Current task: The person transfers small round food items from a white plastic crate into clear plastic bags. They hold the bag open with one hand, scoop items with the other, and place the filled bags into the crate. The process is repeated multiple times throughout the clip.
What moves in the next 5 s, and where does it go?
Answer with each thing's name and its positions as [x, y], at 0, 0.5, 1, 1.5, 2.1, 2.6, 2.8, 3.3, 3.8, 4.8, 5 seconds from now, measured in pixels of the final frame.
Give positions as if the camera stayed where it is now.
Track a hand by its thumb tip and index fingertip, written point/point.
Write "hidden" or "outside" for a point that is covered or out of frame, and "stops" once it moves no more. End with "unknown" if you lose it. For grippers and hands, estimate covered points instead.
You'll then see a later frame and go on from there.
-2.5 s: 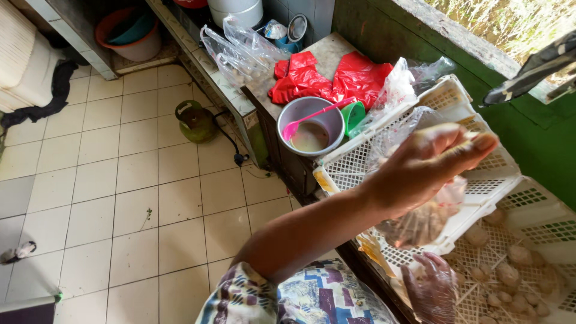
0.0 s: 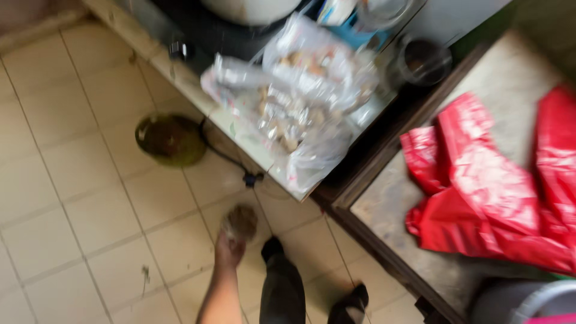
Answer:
tied clear bag of brown food: [240, 222] [225, 198] stops
left hand: [217, 218]/[232, 219] [250, 211]/[247, 213] outside outside outside outside outside outside outside outside outside

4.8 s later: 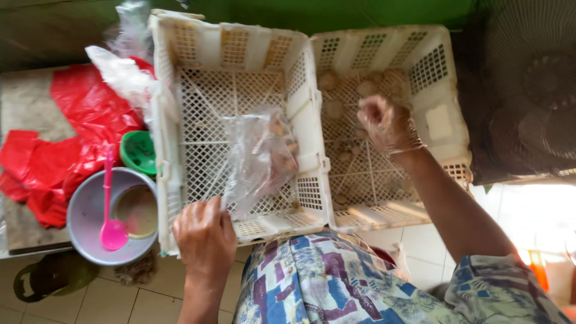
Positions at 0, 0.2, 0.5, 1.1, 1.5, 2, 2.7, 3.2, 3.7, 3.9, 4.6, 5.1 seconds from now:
clear bag of golden food pieces: [263, 157] [264, 154] [262, 152] [263, 150] [261, 154] [262, 154] [271, 99] [260, 86] stops
clear plastic bag with red print: [124, 79] [124, 79] [124, 79] [124, 79] [124, 79] [124, 79] [124, 79] [124, 79] [98, 63] [54, 56] [276, 192] [267, 158]
left hand: [226, 211]/[220, 197] [228, 207]/[220, 197] [225, 205]/[215, 206] [215, 200]/[209, 199] [221, 202]/[213, 203] [247, 194]/[197, 157] [254, 44]/[251, 54] [163, 32]/[154, 31] [55, 23]/[62, 10] outside/[4, 9] [244, 214]/[246, 195] [227, 223]/[218, 210]
right hand: [355, 115]/[355, 110] [345, 173]/[339, 178] [322, 185]/[312, 191] [345, 170]/[331, 157] [402, 144]/[400, 127] [401, 176]/[407, 149] [411, 158]/[421, 147] [423, 148]/[435, 141] [426, 149]/[439, 148] [429, 150]/[443, 152] [304, 185]/[297, 174] [351, 137]/[347, 133]

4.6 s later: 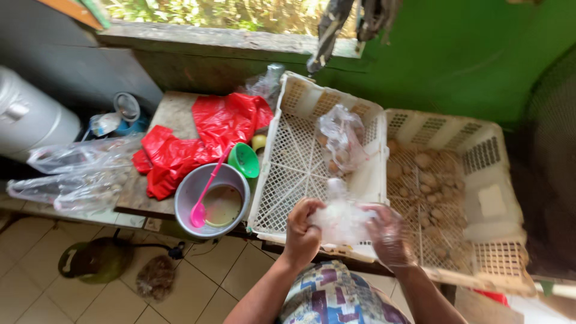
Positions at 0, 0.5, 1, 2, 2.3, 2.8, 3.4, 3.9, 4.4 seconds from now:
clear plastic bag with red print: [340, 221] [339, 191] [339, 220] [339, 226] [343, 229] [326, 211] [322, 204] [333, 205] [330, 202]
left hand: [313, 229]/[322, 210] [298, 231]/[297, 216] [318, 189]/[300, 161] [335, 238]/[334, 234] [321, 238]/[323, 234] [323, 234]/[326, 240] [314, 211]/[317, 184] [313, 219]/[317, 194] [311, 211]/[305, 186]
right hand: [366, 221]/[362, 210] [412, 193]/[409, 189] [376, 273]/[405, 246] [388, 272]/[390, 233] [398, 268]/[405, 232] [325, 230]/[323, 208] [329, 249]/[326, 236] [422, 220]/[422, 213] [414, 185]/[419, 177]

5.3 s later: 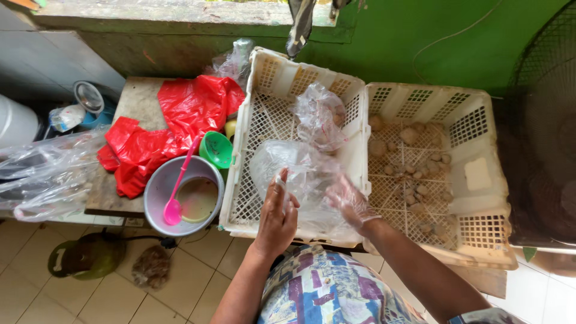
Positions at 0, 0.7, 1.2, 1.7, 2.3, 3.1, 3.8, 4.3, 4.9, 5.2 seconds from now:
clear plastic bag with red print: [295, 183] [312, 177] [307, 175] [299, 179] [313, 183] [305, 179] [306, 178] [313, 181] [311, 176] [304, 171]
large round meatball: [378, 148] [385, 146] [391, 144] hidden hidden [305, 165] [305, 165] [305, 165] [305, 165] hidden
large round meatball: [409, 135] [409, 135] [409, 135] [409, 135] [410, 136] [366, 179] [341, 179] [326, 179] [326, 179] hidden
large round meatball: [376, 123] [376, 123] [376, 123] [376, 123] [376, 123] [376, 123] [377, 123] [377, 123] [391, 164] [306, 198]
right hand: [329, 189]/[340, 168] [356, 152]/[357, 142] [400, 129]/[378, 130] [318, 174]/[314, 167] [407, 146]/[409, 130] [393, 173]/[359, 174] [387, 122]/[382, 121] [358, 126]/[360, 114] [406, 150]/[378, 155] [306, 194]/[297, 185]

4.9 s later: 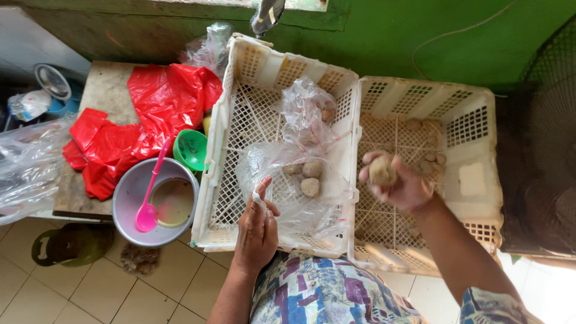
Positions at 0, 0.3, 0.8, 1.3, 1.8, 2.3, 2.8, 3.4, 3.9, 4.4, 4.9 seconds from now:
clear plastic bag with red print: [292, 189] [286, 181] [296, 190] [298, 191] [298, 191] [296, 191] [294, 195] [303, 195] [306, 193] [301, 191] [295, 191]
large round meatball: [383, 170] [290, 204] [307, 178] stops
handful of small meatballs: hidden hidden hidden hidden [400, 176] [447, 214] [445, 226] hidden hidden hidden hidden
handful of small meatballs: hidden hidden hidden hidden hidden hidden hidden hidden hidden [377, 186] [389, 191]
left hand: [267, 213]/[254, 190] [270, 216]/[265, 185] [267, 220]/[262, 187] [257, 218]/[255, 187] [258, 216]/[256, 182] [268, 214]/[266, 184] [270, 219]/[272, 196] [273, 217]/[268, 192] [265, 217]/[262, 191] [270, 213]/[263, 188] [271, 213]/[266, 199]
right hand: [399, 158]/[369, 161] [290, 202]/[282, 190] [401, 200]/[398, 191] [415, 183]/[406, 167] [401, 184]/[395, 171] [459, 199]/[438, 198] [473, 209]/[447, 207] [418, 198]/[411, 189] [408, 184]/[407, 184] [386, 195]/[369, 180] [385, 181]/[374, 180]

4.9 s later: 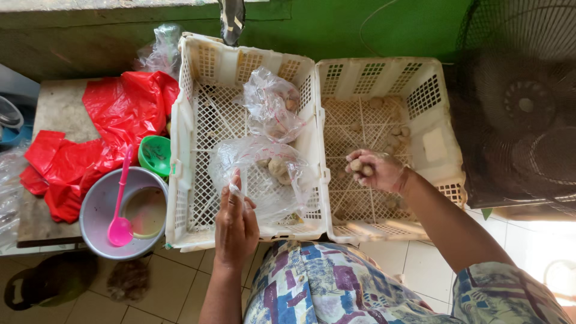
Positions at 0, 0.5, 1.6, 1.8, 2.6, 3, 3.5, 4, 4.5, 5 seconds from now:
clear plastic bag with red print: [261, 176] [259, 177] [265, 172] [269, 172] [265, 177] [257, 177] [253, 175] [247, 175] [259, 176] [271, 174]
handful of small meatballs: [359, 167] [345, 199] [295, 208] [290, 201] [274, 179] stops
left hand: [242, 202]/[230, 185] [245, 204]/[234, 184] [248, 203]/[239, 173] [248, 206]/[233, 189] [246, 201]/[233, 176] [250, 200]/[236, 174] [253, 201]/[242, 168] [251, 206]/[241, 171] [251, 205]/[237, 180] [244, 206]/[230, 181]
right hand: [353, 158]/[344, 160] [361, 183]/[338, 179] [293, 210]/[284, 207] [282, 191]/[277, 177] [344, 175]/[337, 165] [348, 178]/[337, 169] [306, 212]/[308, 207] [296, 209]/[295, 206] [355, 136]/[353, 129] [343, 187]/[340, 185]

